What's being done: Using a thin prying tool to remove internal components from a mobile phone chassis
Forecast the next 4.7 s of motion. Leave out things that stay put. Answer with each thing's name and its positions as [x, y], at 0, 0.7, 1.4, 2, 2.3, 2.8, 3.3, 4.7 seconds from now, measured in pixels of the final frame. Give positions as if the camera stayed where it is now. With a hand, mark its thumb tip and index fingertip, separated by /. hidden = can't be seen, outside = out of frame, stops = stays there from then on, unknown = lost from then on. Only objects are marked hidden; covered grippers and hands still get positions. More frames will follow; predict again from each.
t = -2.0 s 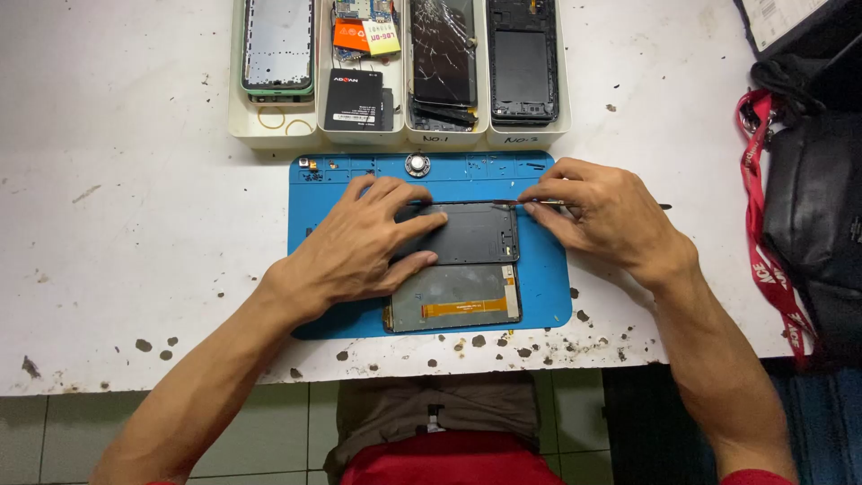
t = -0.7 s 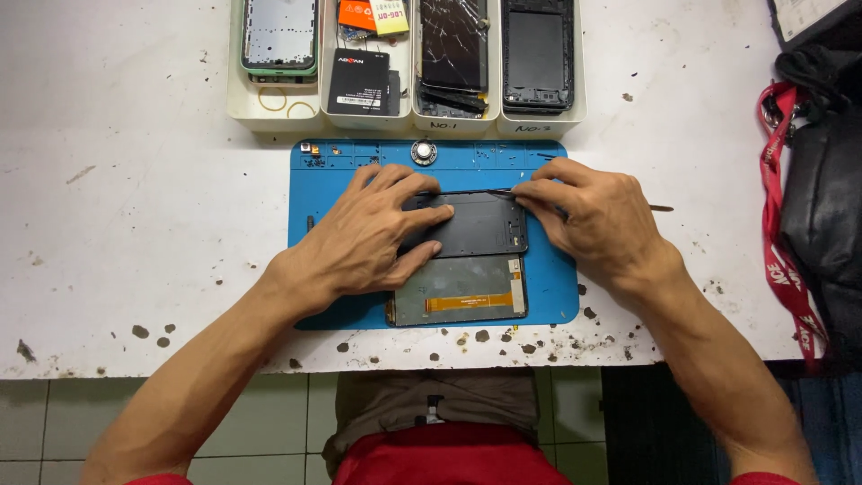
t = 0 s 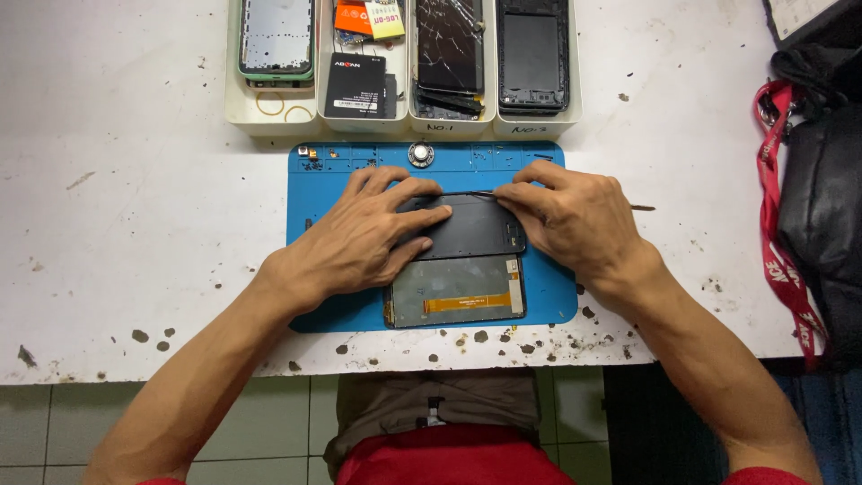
thin metal prying tool: [555, 199] [557, 199] [557, 204] [557, 205] [556, 205] [554, 205] [550, 205] [529, 204]
right hand: [507, 192]/[500, 193] [510, 193]/[505, 190] [519, 195]/[510, 189] [519, 194]/[507, 195] [518, 194]/[506, 195] [515, 195]/[504, 195] [509, 195]/[501, 195] [491, 194]/[481, 197]

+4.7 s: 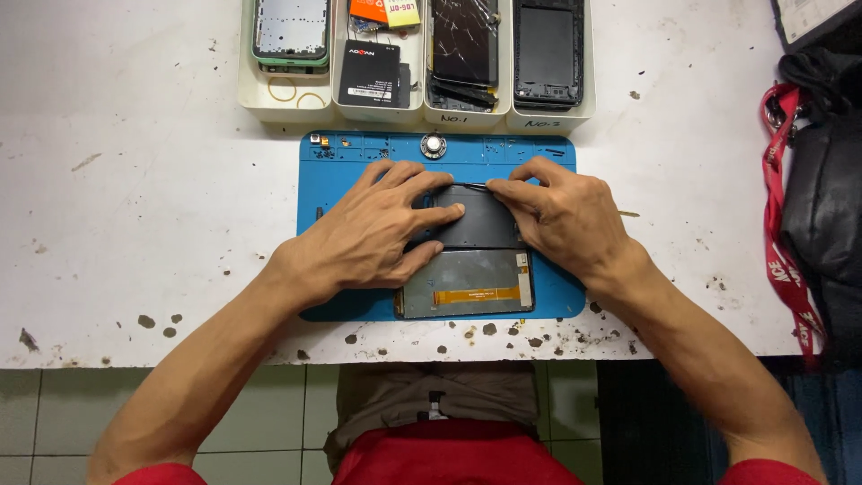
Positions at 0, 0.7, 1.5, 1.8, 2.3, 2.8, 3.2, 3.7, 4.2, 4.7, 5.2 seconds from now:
thin metal prying tool: [541, 198] [536, 198] [529, 193] [521, 192] [520, 174] [505, 178] [494, 173] [494, 174] [486, 177] [487, 167] [478, 172]
left hand: [437, 246]/[460, 216] [437, 246]/[460, 216] [440, 243]/[459, 214] [439, 243]/[457, 216] [440, 243]/[458, 218] [442, 243]/[457, 220] [437, 246]/[451, 215] [416, 192]/[410, 192] stops
right hand: [504, 187]/[494, 190] [502, 185]/[491, 187] [490, 185]/[481, 186] [484, 184]/[473, 186] [477, 182]/[479, 175] [463, 178]/[478, 172] [468, 171]/[487, 170] [462, 184]/[471, 179] [457, 182]/[474, 175] [463, 172]/[473, 169] [444, 180]/[451, 178]

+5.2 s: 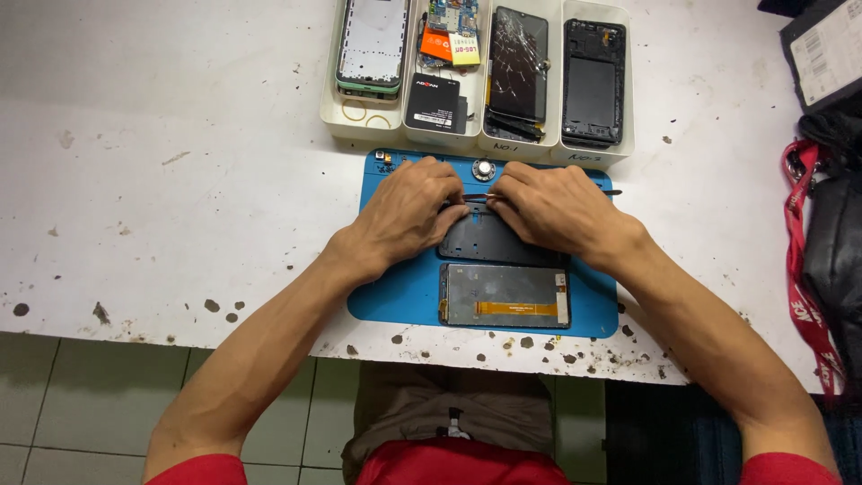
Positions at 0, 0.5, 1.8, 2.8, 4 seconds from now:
thin metal prying tool: [528, 195] [529, 168] [536, 204] [641, 235] [618, 230]
left hand: [466, 207]/[458, 207] [439, 158]/[434, 165] [485, 257]/[491, 242] [498, 263]/[514, 238] [497, 260]/[513, 243]
right hand: [496, 200]/[503, 198] [498, 165]/[509, 171] [505, 208]/[506, 203] [604, 217]/[596, 215] [578, 220]/[572, 216]

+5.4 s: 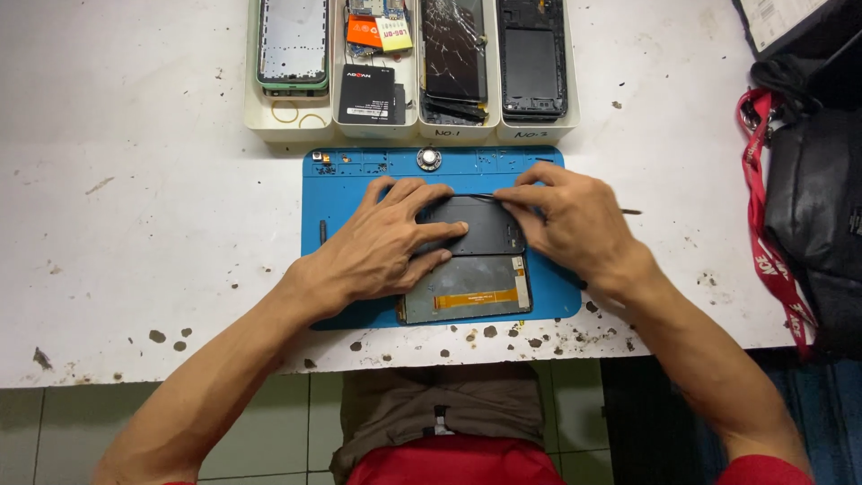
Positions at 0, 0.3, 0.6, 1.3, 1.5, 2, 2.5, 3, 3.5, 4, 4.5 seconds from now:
thin metal prying tool: [547, 202] [535, 206] [547, 201] [592, 165] [587, 193] [585, 201] [581, 201] [564, 200] [578, 203] [539, 214] [581, 186]
left hand: [446, 252]/[464, 232] [447, 252]/[464, 232] [447, 251]/[462, 232] [448, 253]/[464, 229] [448, 252]/[465, 229] [446, 251]/[464, 230] [447, 252]/[465, 231] [447, 251]/[463, 230] [452, 258]/[463, 220] [462, 219]/[469, 213] [290, 195]/[280, 210]
right hand: [508, 199]/[498, 193] [498, 198]/[484, 196] [505, 199]/[496, 200] [556, 153]/[544, 149] [542, 187]/[538, 182] [540, 195]/[536, 191] [537, 193]/[535, 190] [520, 196]/[520, 191] [533, 191]/[524, 188] [502, 206]/[496, 206] [541, 176]/[537, 174]

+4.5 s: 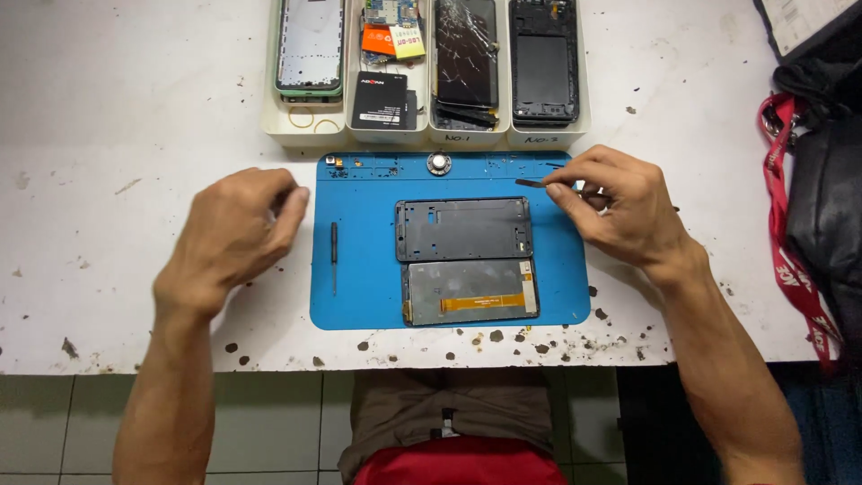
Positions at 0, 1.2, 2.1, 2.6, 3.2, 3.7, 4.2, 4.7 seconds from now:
thin metal prying tool: [590, 193] [603, 204] [592, 203] [569, 205] [614, 179] [589, 200] [598, 195] [607, 193]
left hand: [303, 197]/[294, 212] [469, 253]/[484, 229] [472, 253]/[486, 228] [471, 252]/[487, 228] [469, 239]/[488, 207] [437, 226]/[446, 209] [431, 239]/[438, 217] [448, 237]/[462, 213]
right hand: [550, 182]/[546, 180] [556, 198]/[548, 199] [544, 195]/[537, 198] [524, 200]/[516, 199] [575, 172]/[570, 160] [546, 201]/[541, 193] [556, 197]/[548, 191] [560, 194]/[556, 193]

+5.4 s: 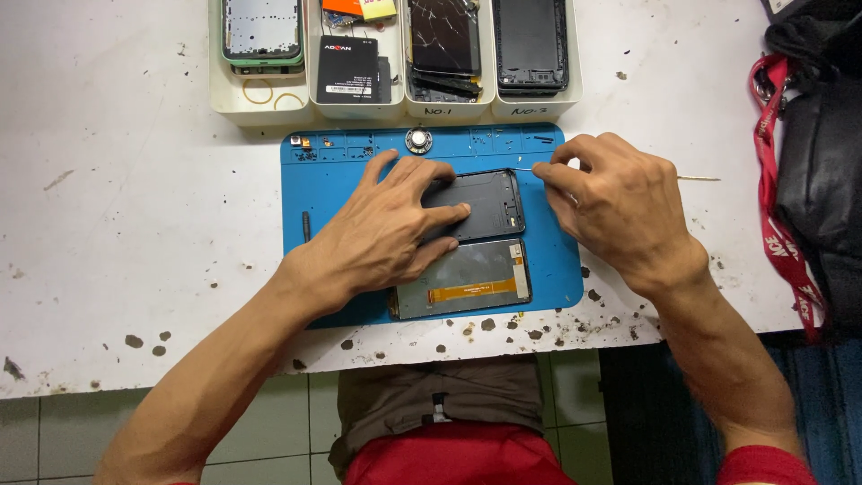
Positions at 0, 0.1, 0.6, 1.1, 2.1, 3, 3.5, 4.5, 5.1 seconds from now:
thin metal prying tool: [606, 174] [606, 172] [609, 166] [605, 163] [586, 163] [582, 206] [527, 187] [521, 182] [584, 203]
right hand: [552, 173]/[541, 175] [552, 175]/[543, 174] [546, 171]/[539, 174] [548, 166]/[537, 172] [536, 165]/[527, 169] [561, 200]/[541, 191] [547, 209]/[526, 190] [543, 198]/[521, 183] [566, 190]/[550, 187]

